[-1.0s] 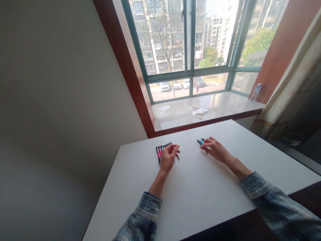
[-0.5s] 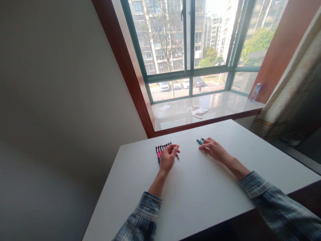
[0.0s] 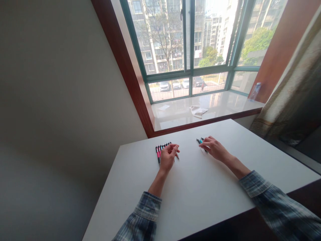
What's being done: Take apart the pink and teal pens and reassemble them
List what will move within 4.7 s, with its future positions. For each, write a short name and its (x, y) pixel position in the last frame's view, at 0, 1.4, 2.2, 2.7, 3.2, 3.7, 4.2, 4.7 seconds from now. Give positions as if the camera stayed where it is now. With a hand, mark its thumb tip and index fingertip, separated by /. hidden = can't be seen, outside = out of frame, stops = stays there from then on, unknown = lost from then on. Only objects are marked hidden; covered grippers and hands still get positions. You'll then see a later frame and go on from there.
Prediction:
pink pen: (177, 155) (175, 147) stops
left hand: (178, 146)/(179, 148) (171, 142)/(171, 145) (180, 150)/(181, 145) stops
right hand: (202, 146)/(199, 148) (181, 155)/(182, 156) (183, 141)/(182, 144) (182, 143)/(181, 145) (182, 143)/(181, 144) stops

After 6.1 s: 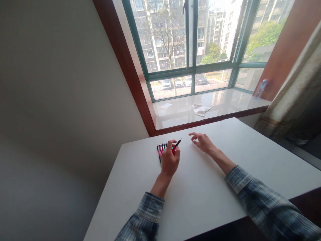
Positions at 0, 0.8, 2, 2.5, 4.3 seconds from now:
black pen grip section: (178, 143) (181, 142) (185, 146) (183, 143) hidden
left hand: (177, 147)/(178, 143) (179, 146)/(180, 143) (184, 148)/(185, 151) (183, 147)/(184, 150) unknown
right hand: (195, 141)/(188, 135) (183, 144)/(192, 148) (184, 141)/(191, 149) (185, 142)/(182, 142) (182, 174)/(199, 182)

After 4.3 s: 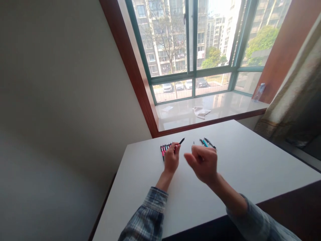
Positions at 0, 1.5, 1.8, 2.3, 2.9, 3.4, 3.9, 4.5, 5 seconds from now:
pink pen: hidden (178, 145) (176, 145) (174, 145) (171, 147) (169, 146) (170, 146) (172, 145) (170, 146)
black pen grip section: hidden (184, 140) (186, 132) (199, 148) (194, 150) (194, 135) stops
thin ink refill: hidden hidden (182, 140) (177, 138) (174, 140) (172, 140) (173, 140) (176, 141) (181, 143)
right hand: (186, 165)/(200, 172) (187, 138)/(187, 134) (190, 130)/(190, 124) (197, 149)/(193, 145) (197, 152)/(194, 149) (196, 137)/(194, 135) (193, 139)/(192, 137) (174, 143)/(173, 145) (181, 141)/(180, 142)

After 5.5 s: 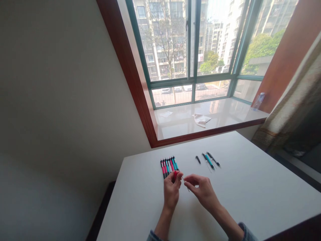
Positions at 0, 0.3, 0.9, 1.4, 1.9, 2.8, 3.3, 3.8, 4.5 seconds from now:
pink pen: (175, 174) (169, 173) (167, 172) (168, 173) (168, 173) (169, 173) (168, 173) (176, 174) (185, 182)
thin ink refill: (186, 183) (183, 179) (196, 165) (198, 167) (199, 167) stops
left hand: (182, 173)/(183, 177) (175, 170)/(176, 172) (174, 169)/(175, 171) (175, 169)/(176, 172) (175, 170)/(176, 172) (176, 170)/(176, 172) (175, 170)/(176, 172) (183, 173)/(185, 174) (193, 181)/(193, 191)
right hand: (185, 183)/(183, 182) (189, 186)/(188, 186) (201, 172)/(202, 173) (202, 172)/(204, 177) (203, 172)/(204, 177) (205, 172)/(206, 176) (205, 172)/(206, 176) (201, 174)/(200, 174) (194, 187)/(190, 182)

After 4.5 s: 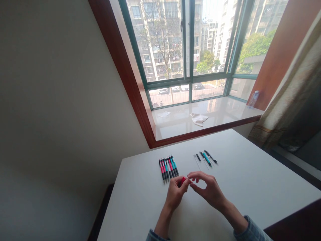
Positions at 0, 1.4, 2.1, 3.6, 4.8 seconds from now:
pink pen: (183, 180) (178, 175) (186, 175) (202, 172) (204, 162)
left hand: (191, 179)/(191, 189) (180, 172)/(185, 171) (186, 174)/(183, 172) (190, 177)/(188, 177) (191, 178)/(188, 178)
right hand: (192, 184)/(188, 180) (201, 162)/(196, 159) (185, 190)/(189, 190) (208, 173)/(208, 169) (207, 169)/(203, 168)

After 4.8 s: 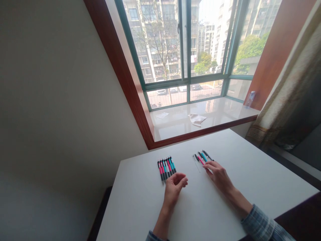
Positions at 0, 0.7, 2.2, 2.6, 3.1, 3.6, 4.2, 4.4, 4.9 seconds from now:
left hand: (189, 178)/(186, 178) (189, 177)/(187, 177) (188, 177)/(188, 175) (187, 177)/(188, 176) (187, 177)/(187, 175) (187, 177)/(187, 175) (188, 176)/(188, 175) (184, 175)/(185, 174) (169, 170)/(169, 170)
right hand: (205, 169)/(201, 168) (202, 169)/(200, 169) (199, 159)/(196, 161) (199, 160)/(196, 161) (197, 161)/(194, 162) (197, 161)/(194, 163) (197, 161)/(194, 162) (193, 163)/(189, 161) (180, 173)/(176, 174)

